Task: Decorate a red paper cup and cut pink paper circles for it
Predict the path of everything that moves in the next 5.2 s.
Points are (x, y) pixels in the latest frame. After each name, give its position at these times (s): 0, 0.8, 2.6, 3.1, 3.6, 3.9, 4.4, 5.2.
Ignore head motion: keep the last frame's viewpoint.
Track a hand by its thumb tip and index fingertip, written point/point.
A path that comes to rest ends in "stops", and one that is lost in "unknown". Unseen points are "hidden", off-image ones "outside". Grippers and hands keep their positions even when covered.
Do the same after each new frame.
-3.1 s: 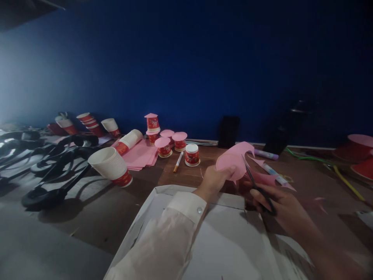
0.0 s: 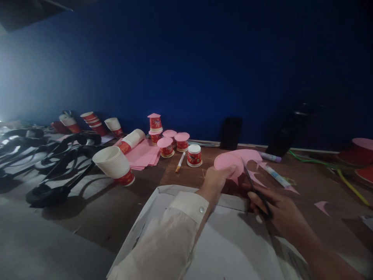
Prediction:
right hand: (245, 191)/(240, 188) (248, 188)/(245, 191) (248, 191)/(244, 189) (247, 189)/(242, 188) (248, 189)/(251, 199) (249, 188)/(256, 205) (250, 189)/(254, 202) (250, 189)/(249, 197)

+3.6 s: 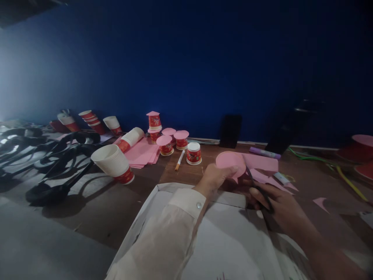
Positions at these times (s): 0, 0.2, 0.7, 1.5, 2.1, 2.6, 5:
right hand: (247, 186)/(250, 196) (248, 186)/(255, 202) (249, 186)/(253, 199) (249, 186)/(248, 194) (250, 186)/(245, 184) (249, 185)/(246, 190) (249, 184)/(244, 185)

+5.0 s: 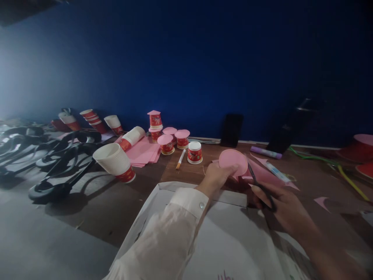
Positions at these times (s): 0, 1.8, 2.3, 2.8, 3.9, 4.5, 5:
pink paper circle: (233, 162) (234, 161) hidden hidden (234, 163) (231, 161) (223, 157)
right hand: (250, 183)/(245, 184) (252, 183)/(247, 182) (252, 185)/(247, 183) (251, 184)/(245, 183) (253, 185)/(252, 193) unknown

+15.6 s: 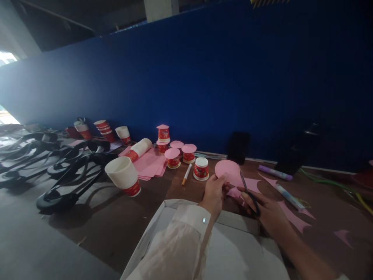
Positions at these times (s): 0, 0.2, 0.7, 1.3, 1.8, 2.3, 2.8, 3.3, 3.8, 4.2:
left hand: (231, 172)/(224, 177) (235, 175)/(229, 178) (236, 178)/(232, 180) (237, 178)/(232, 182) (236, 178)/(232, 181) (236, 178)/(232, 179) stops

